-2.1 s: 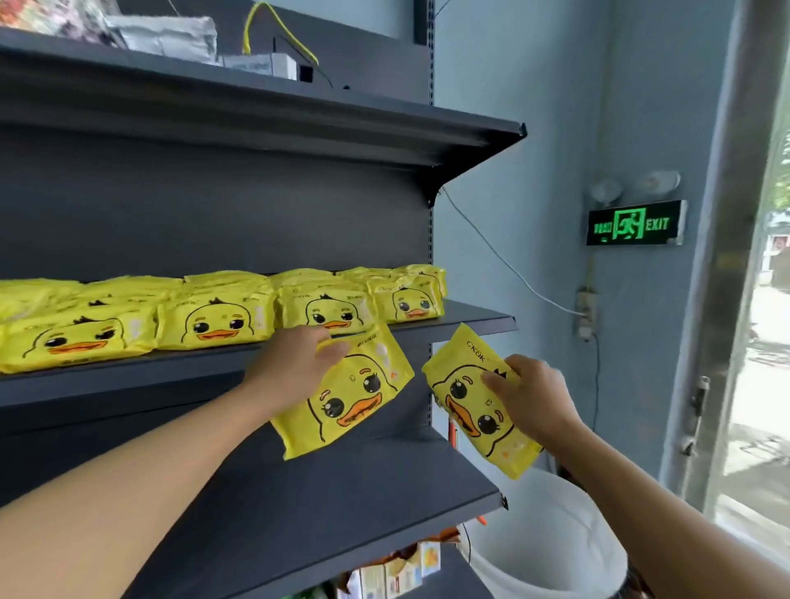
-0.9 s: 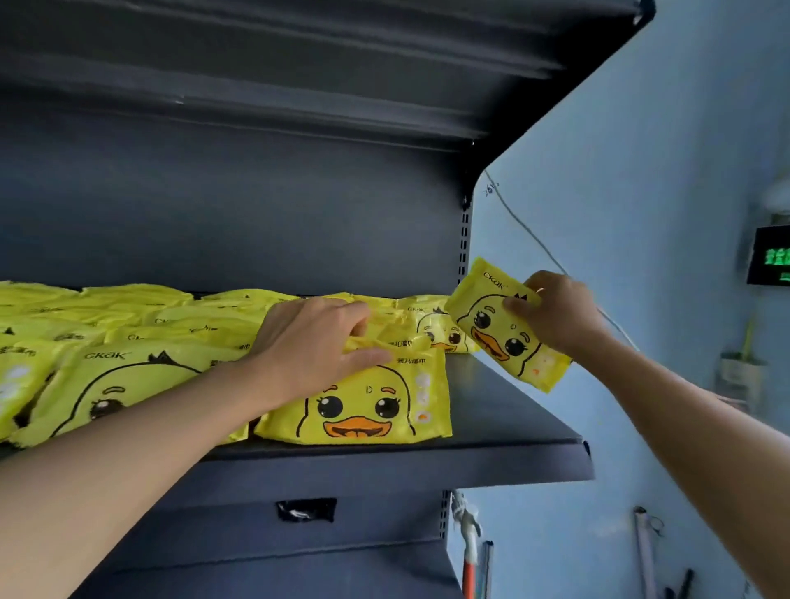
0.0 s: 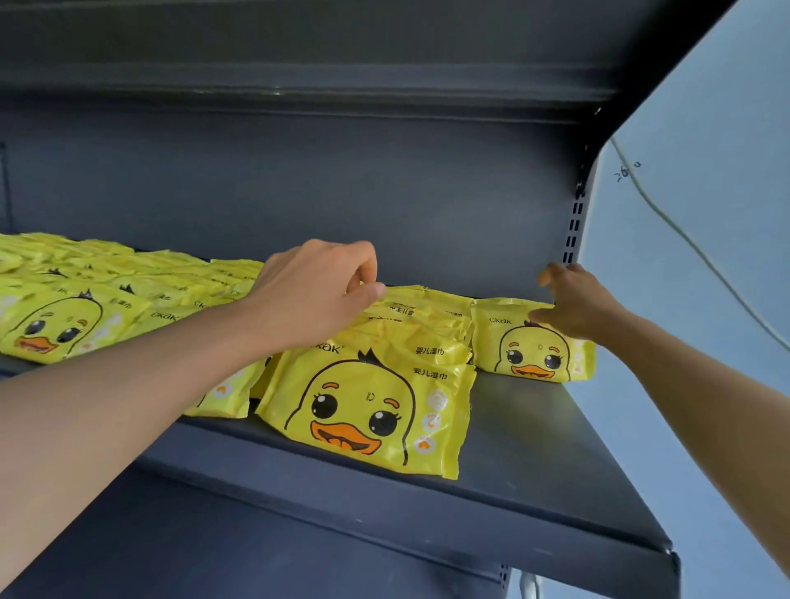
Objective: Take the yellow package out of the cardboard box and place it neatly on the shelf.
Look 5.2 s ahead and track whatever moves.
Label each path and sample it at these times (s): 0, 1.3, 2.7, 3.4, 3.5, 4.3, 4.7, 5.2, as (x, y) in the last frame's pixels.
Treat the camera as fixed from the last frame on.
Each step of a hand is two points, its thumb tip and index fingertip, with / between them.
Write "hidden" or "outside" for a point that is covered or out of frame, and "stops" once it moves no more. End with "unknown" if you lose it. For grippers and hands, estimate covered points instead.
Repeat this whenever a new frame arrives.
left hand: (387, 276)/(374, 280) outside outside outside outside outside outside outside
right hand: (527, 315)/(541, 280) outside outside outside outside outside outside outside

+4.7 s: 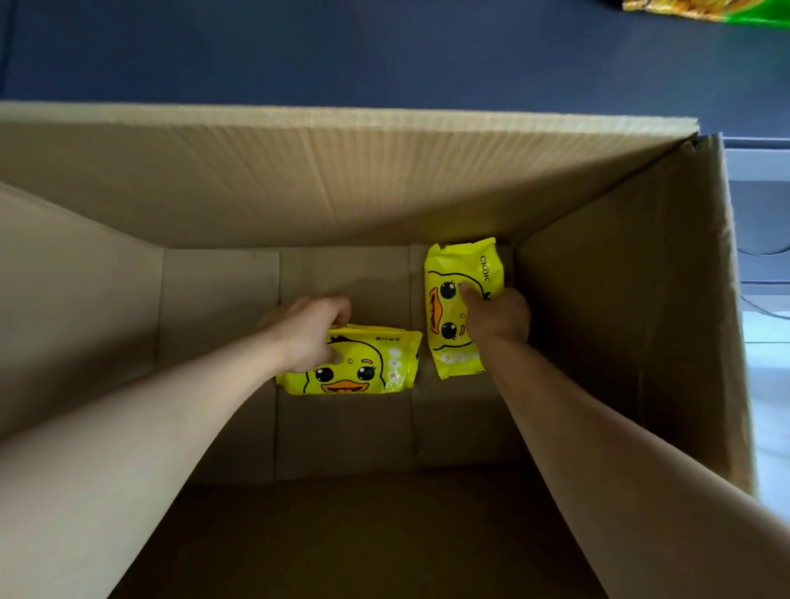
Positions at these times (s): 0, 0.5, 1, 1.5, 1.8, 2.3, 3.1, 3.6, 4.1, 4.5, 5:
yellow duck wipes pack: (351, 362) (289, 361) hidden hidden hidden hidden hidden hidden hidden hidden hidden
yellow duck wipes pack: (463, 309) (487, 328) hidden hidden hidden hidden hidden hidden hidden hidden hidden
left hand: (343, 362)/(339, 330) (286, 302)/(246, 335) unknown
right hand: (461, 279)/(480, 297) (500, 273)/(523, 285) unknown

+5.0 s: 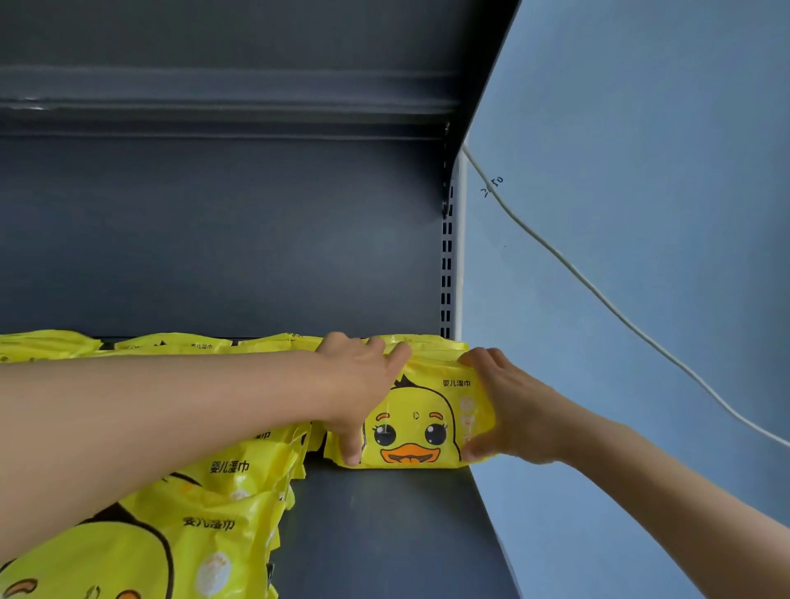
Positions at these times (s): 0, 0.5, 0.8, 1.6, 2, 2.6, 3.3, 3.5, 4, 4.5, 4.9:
yellow duck wipes pack: (136, 556) (136, 556) (136, 556) (136, 556) (127, 587) (175, 511) (204, 465) (201, 483) (198, 481) (206, 461) (198, 456)
yellow duck wipes pack: (411, 417) (410, 404) (410, 402) (397, 395) stops
left hand: (361, 455)/(402, 338) (362, 431)/(401, 330) (357, 432)/(395, 334) (92, 490)/(180, 370) outside/(125, 433) (100, 585)/(145, 383) (144, 523)/(167, 384) (123, 541)/(163, 398) (123, 544)/(170, 395) (151, 516)/(181, 374) (159, 483)/(196, 364)
right hand: (455, 453)/(455, 358) (449, 429)/(456, 347) (453, 428)/(461, 351) (243, 465)/(262, 392) outside/(197, 428) (204, 588)/(221, 416) (230, 519)/(256, 353) (230, 530)/(272, 384) (221, 534)/(264, 381) (232, 521)/(269, 358) (237, 493)/(246, 352)

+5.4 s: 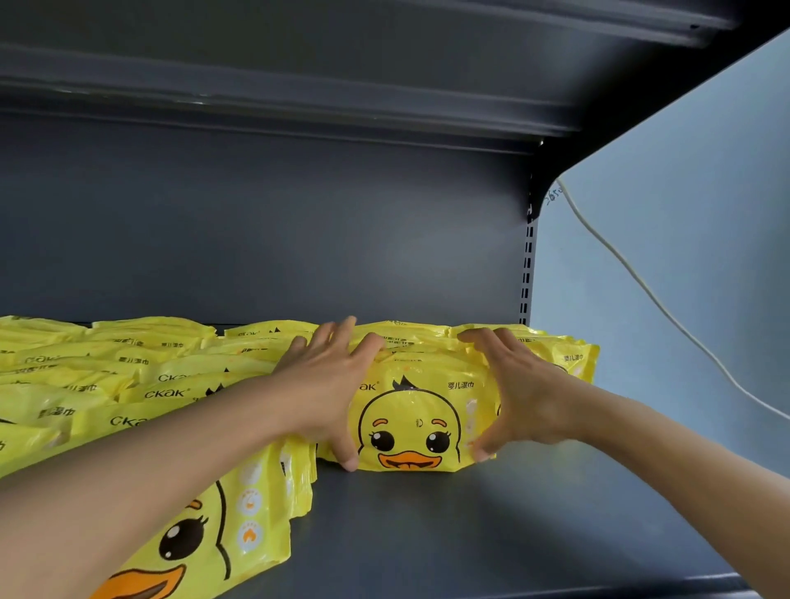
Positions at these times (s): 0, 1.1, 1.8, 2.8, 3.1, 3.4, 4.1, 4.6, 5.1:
yellow duck wipes pack: (410, 420) (414, 421) (312, 430) (312, 430) (312, 430) (312, 430) (312, 430) (396, 428) (382, 436)
yellow duck wipes pack: (142, 519) (142, 519) (142, 519) (210, 434) (216, 426) (223, 424) (212, 427) (197, 428) (197, 428)
left hand: (356, 462)/(384, 340) (359, 457)/(374, 347) outside/(166, 378) (172, 468)/(194, 342) (180, 463)/(197, 339) (177, 462)/(223, 337) (233, 461)/(255, 341) (332, 460)/(339, 320) (355, 469)/(355, 343)
right hand: (463, 457)/(450, 331) (456, 453)/(435, 336) (222, 550)/(221, 374) (254, 523)/(293, 406) (261, 481)/(283, 377) (284, 437)/(289, 356) (291, 396)/(301, 368) (451, 480)/(446, 338) (416, 469)/(418, 327)

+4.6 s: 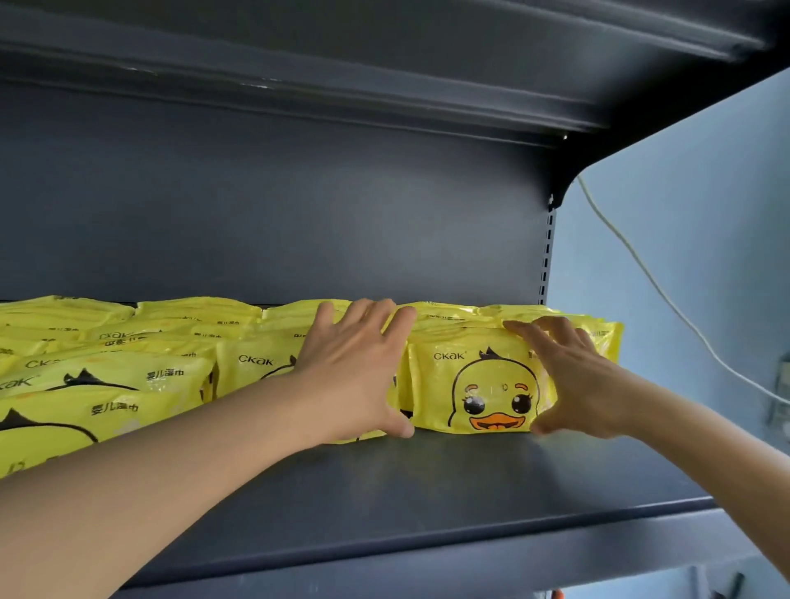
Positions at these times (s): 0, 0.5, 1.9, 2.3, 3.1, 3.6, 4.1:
yellow duck wipes pack: (488, 387) (488, 390) (401, 384) stops
yellow duck wipes pack: (74, 432) (74, 432) (83, 447) (124, 405) (135, 392) (129, 397) (88, 396)
left hand: (421, 418)/(420, 296) (440, 426)/(426, 317) outside/(78, 344) (82, 451)/(105, 312) (104, 424)/(136, 306) (127, 427)/(134, 313) (69, 435)/(106, 292)
right hand: (517, 434)/(504, 313) (490, 424)/(485, 302) (60, 519)/(133, 361) (134, 468)/(169, 341) (176, 422)/(168, 315) (218, 373)/(206, 305) (162, 336)/(140, 274)

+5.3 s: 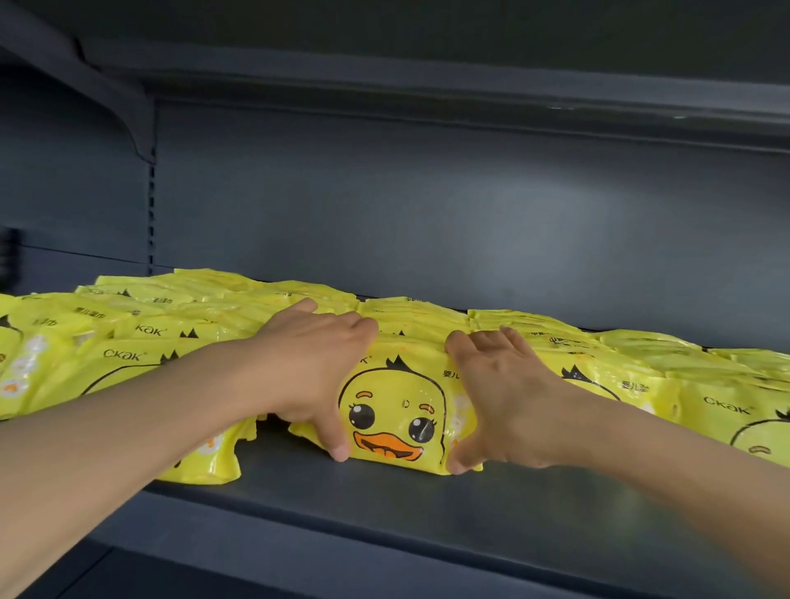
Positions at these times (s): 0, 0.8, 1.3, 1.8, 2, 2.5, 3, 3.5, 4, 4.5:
yellow duck wipes pack: (741, 426) (741, 426) (741, 426) (741, 426) (741, 426) (741, 426) (727, 439) (731, 438) (746, 439) (746, 439)
yellow duck wipes pack: (586, 389) (586, 389) (586, 389) (586, 389) (586, 389) (612, 419) (611, 414) (589, 410) (574, 395) (574, 395)
yellow duck wipes pack: (393, 408) (393, 375) stops
left hand: (356, 456)/(369, 347) (347, 410)/(381, 311) (356, 410)/(384, 298) (405, 414)/(418, 305) (465, 422)/(463, 295) (556, 440)/(545, 336) (645, 459)/(641, 345) (642, 453)/(623, 337) (422, 368)/(420, 274) (94, 457)/(157, 324)
right hand: (436, 461)/(437, 350) (439, 415)/(450, 324) (485, 362)/(458, 308) (528, 416)/(529, 300) (633, 481)/(611, 338) (609, 445)/(605, 335) outside/(772, 364) (777, 503)/(769, 355) (484, 451)/(475, 314) (152, 461)/(233, 327)

